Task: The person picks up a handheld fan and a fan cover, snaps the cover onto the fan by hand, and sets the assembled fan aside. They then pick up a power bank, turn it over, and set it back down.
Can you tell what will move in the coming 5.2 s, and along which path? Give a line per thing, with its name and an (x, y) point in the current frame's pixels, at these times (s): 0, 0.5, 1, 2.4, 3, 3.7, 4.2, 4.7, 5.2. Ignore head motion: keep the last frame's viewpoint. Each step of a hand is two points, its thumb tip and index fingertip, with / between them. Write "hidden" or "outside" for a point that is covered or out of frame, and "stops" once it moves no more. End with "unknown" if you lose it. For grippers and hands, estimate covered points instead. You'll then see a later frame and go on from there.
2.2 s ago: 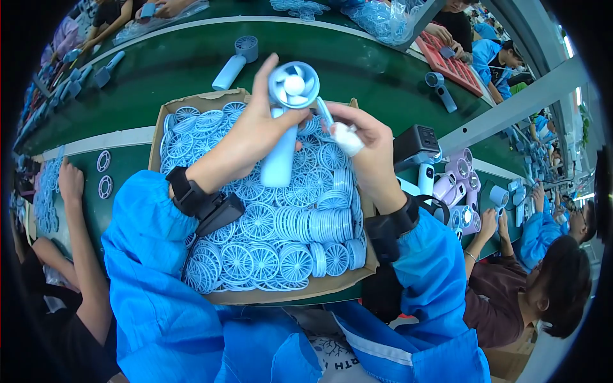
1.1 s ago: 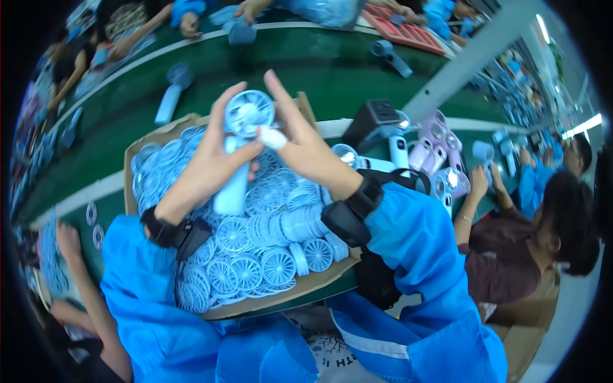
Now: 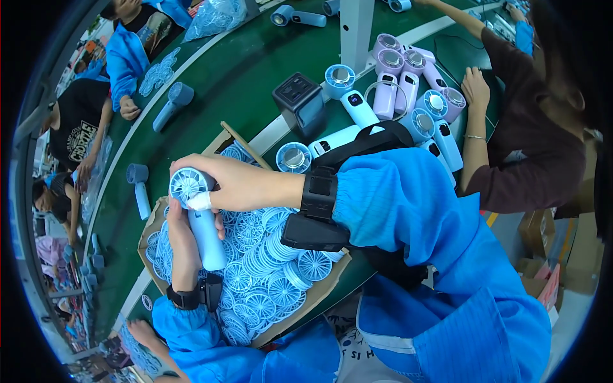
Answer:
light blue handheld fan: (199, 216) (179, 230) (148, 155) (160, 170) stops
round blue spoked fan cover: (190, 187) (182, 204) (154, 141) hidden hidden hidden (126, 205) stops
light blue handheld fan: (299, 17) (299, 17) (299, 17) (192, 76) (152, 235) (160, 229) (195, 224) (197, 219) (207, 216)
left hand: (176, 194)/(189, 175) (176, 210)/(164, 179) (161, 161)/(149, 127) (193, 109)/(182, 88) (190, 202)/(119, 186) (184, 196)/(133, 181) (213, 195)/(168, 163) (213, 196)/(167, 167) (219, 197)/(187, 163)
right hand: (195, 199)/(175, 171) (187, 198)/(173, 189) (231, 222)/(225, 213) (237, 220)/(232, 215) (203, 182)/(194, 170) (218, 194)/(187, 181) (217, 192)/(188, 173) (218, 197)/(190, 180) (216, 187)/(187, 181)

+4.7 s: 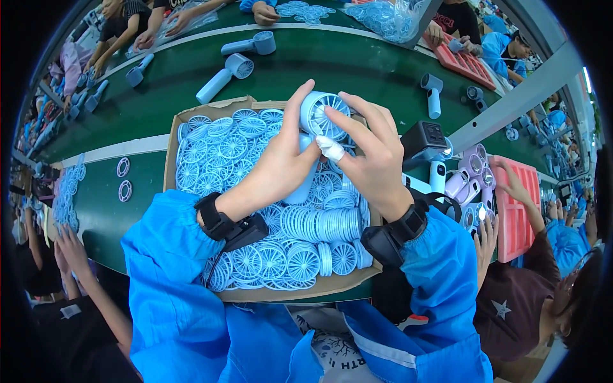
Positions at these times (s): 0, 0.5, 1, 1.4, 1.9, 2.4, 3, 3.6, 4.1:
light blue handheld fan: (309, 144) (316, 150) (315, 146) (265, 92) (257, 66) (252, 50) stops
round blue spoked fan cover: (328, 115) (330, 112) (327, 121) (289, 67) hidden hidden hidden hidden hidden
light blue handheld fan: (433, 95) (433, 95) (433, 95) (433, 95) (433, 95) (399, 71) (291, 110) (285, 115) (281, 113)
pale blue fan with display and metal disc: (414, 183) (414, 183) (414, 183) (414, 183) (414, 183) (414, 183) (414, 183) (414, 183) (378, 169)
left hand: (320, 140)/(311, 83) (332, 145)/(321, 97) (318, 124)/(322, 88) (287, 77)/(285, 55) (350, 60)/(352, 54) (399, 81)/(396, 71) (303, 98)/(262, 59) (309, 116)/(278, 69) (300, 108)/(270, 74)
right hand: (327, 144)/(331, 112) (332, 137)/(324, 110) (341, 120)/(331, 94) (306, 163)/(305, 131) (302, 175)/(301, 173) (304, 172)/(303, 169) (332, 124)/(330, 107) (339, 127)/(342, 106) (380, 180)/(373, 157)

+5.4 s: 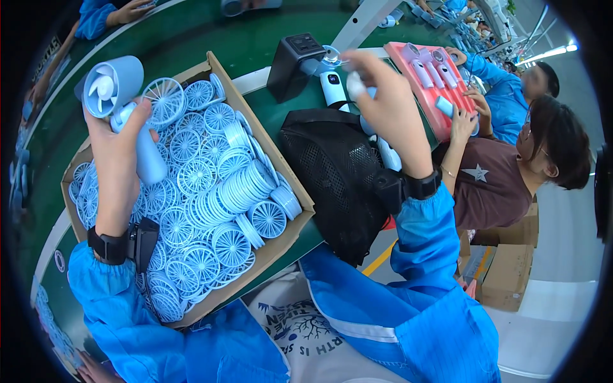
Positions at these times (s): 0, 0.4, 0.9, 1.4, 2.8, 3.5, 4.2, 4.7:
light blue handheld fan: (126, 117) (136, 125) (143, 119) (146, 116) (189, 122) (152, 148) (129, 59) (127, 61)
round blue spoked fan cover: (163, 101) (168, 109) (172, 94) (164, 97) (162, 92) (155, 105) (143, 35) hidden
left hand: (143, 103)/(114, 85) (149, 108)/(117, 92) (154, 109)/(93, 75) (149, 105)/(99, 77) (174, 125)/(147, 74) (142, 115)/(139, 81) (137, 71)/(135, 61) (270, 83)/(267, 51)
right hand: (350, 84)/(340, 64) (208, 89)/(197, 72) (179, 90)/(173, 76) (177, 117)/(151, 94) (182, 112)/(155, 92) (159, 95)/(152, 68) (173, 164)/(169, 158) (182, 161)/(174, 155)

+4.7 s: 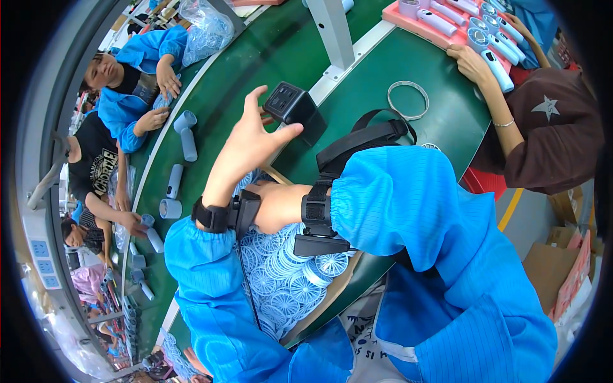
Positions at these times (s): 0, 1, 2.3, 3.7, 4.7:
light blue handheld fan: hidden hidden (253, 8) (189, 241) (216, 232)
left hand: (291, 129)/(273, 99) (251, 91)/(255, 80) (254, 18)/(245, 11) (200, 223)/(160, 213) (231, 219)/(182, 199)
right hand: (259, 219)/(253, 215) (264, 232)/(252, 221) (262, 220)/(249, 213) (229, 210)/(201, 211) (228, 214)/(196, 210)

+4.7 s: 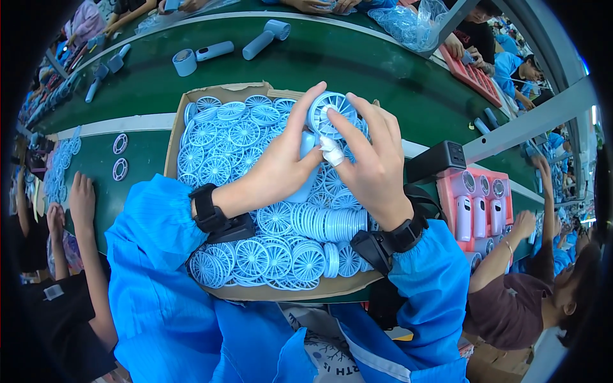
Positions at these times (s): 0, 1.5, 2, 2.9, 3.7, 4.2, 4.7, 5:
light blue handheld fan: (314, 144) (325, 148) (318, 148) (311, 156) (317, 57) stops
round blue spoked fan cover: (332, 115) (321, 131) (317, 123) (308, 138) hidden hidden hidden hidden
left hand: (323, 149)/(323, 85) (306, 134)/(313, 104) (303, 125)/(309, 101) (300, 141)/(304, 107) (292, 105)/(308, 87) (289, 103)/(305, 85) (292, 102)/(309, 82) (293, 111)/(312, 90)
right hand: (331, 144)/(334, 112) (334, 137)/(331, 101) (327, 136)/(324, 103) (327, 125)/(315, 105) (330, 126)/(323, 119) (327, 124)/(322, 130) (457, 103)/(461, 101) (442, 138)/(455, 128)

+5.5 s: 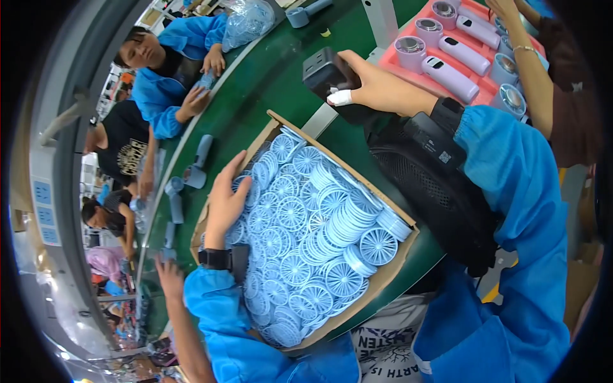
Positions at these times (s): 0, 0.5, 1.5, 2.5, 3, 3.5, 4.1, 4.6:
black power bank: (337, 86) (354, 112) (351, 113) (358, 113) (357, 114) (331, 116) (346, 116) (357, 112)
right hand: (332, 103)/(328, 61) (346, 76)/(353, 66) (378, 105)/(348, 74) (390, 104)/(360, 78) (388, 107)/(358, 81) (352, 108)/(328, 85) (372, 120)/(345, 85) (387, 107)/(357, 82)

